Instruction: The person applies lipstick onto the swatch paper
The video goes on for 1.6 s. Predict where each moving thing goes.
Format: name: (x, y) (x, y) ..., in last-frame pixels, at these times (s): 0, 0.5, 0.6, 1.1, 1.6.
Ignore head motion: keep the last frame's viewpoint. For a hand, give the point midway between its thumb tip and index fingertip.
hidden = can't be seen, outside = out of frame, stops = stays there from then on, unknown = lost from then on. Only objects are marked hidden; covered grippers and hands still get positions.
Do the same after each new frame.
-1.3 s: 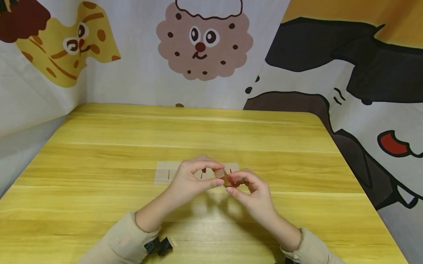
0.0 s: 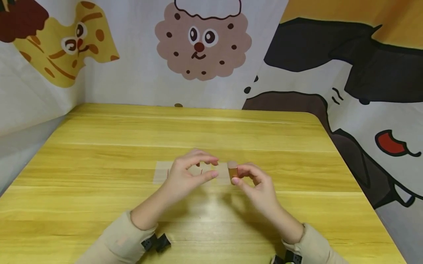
brown lipstick tube: (233, 172) (246, 160) (248, 159) (254, 158) (253, 164)
left hand: (220, 169) (207, 156) (203, 153) (174, 143) (161, 148)
right hand: (235, 176) (248, 164) (250, 163) (256, 162) (255, 166)

